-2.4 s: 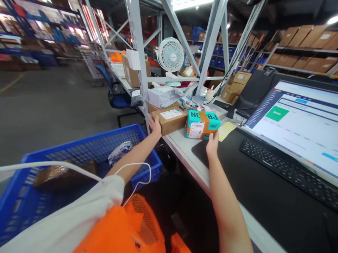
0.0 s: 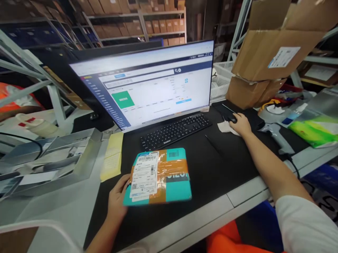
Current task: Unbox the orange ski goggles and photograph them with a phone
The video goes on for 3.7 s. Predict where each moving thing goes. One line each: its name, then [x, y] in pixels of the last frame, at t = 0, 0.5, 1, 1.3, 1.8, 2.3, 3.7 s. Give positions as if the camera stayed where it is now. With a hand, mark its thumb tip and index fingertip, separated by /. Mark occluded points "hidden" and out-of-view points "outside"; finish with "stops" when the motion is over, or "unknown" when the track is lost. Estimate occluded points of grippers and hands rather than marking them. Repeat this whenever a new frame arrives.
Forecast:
teal box with brown tape: [158, 176] [163, 178] [163, 178] [163, 178] [165, 179] [173, 173] [142, 169]
black computer mouse: [232, 117] [235, 120] [233, 119] [234, 119] [237, 120] [237, 124] [237, 124]
left hand: [136, 180]/[133, 178] [128, 180]/[133, 177] [125, 180]/[132, 176] [127, 182]/[134, 179] [127, 181]/[139, 171] [129, 189]/[150, 166] [140, 181]/[98, 162]
right hand: [231, 122]/[233, 114] [232, 122]/[233, 116] [230, 120]/[231, 117] [229, 120]/[230, 118] [235, 116]/[237, 111] [200, 187]/[197, 159] [273, 138]/[274, 140]

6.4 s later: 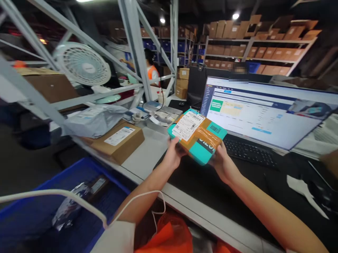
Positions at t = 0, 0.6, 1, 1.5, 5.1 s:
teal box with brown tape: [197, 136] [171, 85] [187, 109] [182, 118] hidden
left hand: [180, 134]/[177, 133] [136, 74]/[152, 86] [176, 113]/[166, 99] [176, 141]/[176, 119] unknown
right hand: [216, 142]/[213, 134] [233, 165]/[228, 154] [219, 111]/[205, 110] [214, 112]/[200, 112] [289, 230]/[279, 222]

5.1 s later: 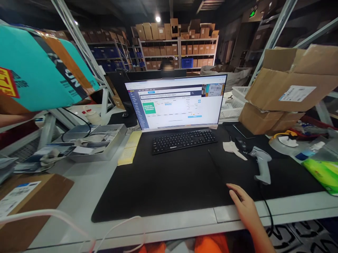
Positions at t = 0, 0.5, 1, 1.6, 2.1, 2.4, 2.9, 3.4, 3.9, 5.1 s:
teal box with brown tape: hidden hidden [88, 121] [153, 185] [172, 172] [173, 169] [168, 171] stops
gray barcode scanner: [262, 162] [262, 162] [262, 162] [265, 159] [276, 164] stops
black utility knife: [214, 161] [214, 161] [214, 161] [214, 161] [214, 161] [212, 157] [219, 164] [200, 192] [197, 188] [200, 183]
right hand: [230, 190]/[226, 186] [230, 190]/[226, 186] [257, 191]/[255, 184] [263, 169]/[271, 173] [225, 164]/[227, 161] [214, 161]/[217, 162] [222, 169]/[223, 168] [211, 198]/[202, 191] [211, 194]/[201, 188] [210, 189]/[203, 181]

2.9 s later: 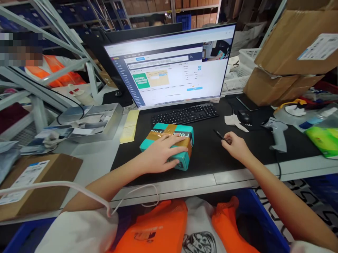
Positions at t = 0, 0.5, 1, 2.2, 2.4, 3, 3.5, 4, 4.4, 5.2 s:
teal box with brown tape: [168, 145] [171, 145] [170, 146] [169, 144] [170, 144] [169, 146] [165, 150] [158, 147] [162, 143] [156, 144]
black utility knife: [220, 136] [200, 161] [197, 158] [200, 153] [201, 152] [219, 128] [187, 121] [181, 137] [186, 154] [178, 152]
left hand: [179, 160]/[187, 150] [185, 162]/[188, 142] [185, 163]/[191, 144] [183, 164]/[188, 160] [184, 164]/[189, 159] [185, 168]/[190, 164] [148, 171]/[158, 168] [137, 148]/[131, 137] [154, 133]/[153, 123] [172, 162]/[170, 136]
right hand: [222, 141]/[223, 140] [211, 166]/[202, 160] [210, 162]/[201, 158] [209, 158]/[203, 152] [210, 156]/[204, 150] [220, 133]/[217, 129] [185, 123]/[188, 128] [183, 141]/[184, 146] [189, 156]/[195, 161] [190, 154]/[194, 153]

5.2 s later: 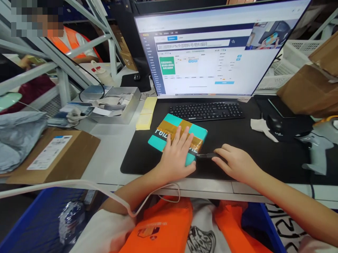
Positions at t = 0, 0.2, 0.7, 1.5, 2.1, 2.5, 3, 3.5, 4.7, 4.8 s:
teal box with brown tape: [177, 139] [178, 139] [177, 139] [176, 140] [177, 139] [159, 146] [163, 144] [161, 146] stops
black utility knife: [207, 155] [207, 153] [245, 120] [211, 147] [214, 116] [187, 149] [163, 153] [164, 150] hidden hidden
left hand: [191, 160]/[194, 133] [191, 161]/[194, 133] [190, 161]/[195, 137] [191, 162]/[198, 153] [190, 158]/[196, 147] [135, 154]/[134, 142] [154, 157]/[137, 145] [153, 160]/[139, 149] [152, 141]/[161, 122] [151, 140]/[162, 119]
right hand: [213, 157]/[215, 155] [213, 155]/[214, 153] [239, 119]/[238, 120] [216, 148]/[217, 143] [217, 120]/[216, 125] [192, 149]/[189, 150] [170, 154]/[166, 147] [170, 151]/[168, 145] unknown

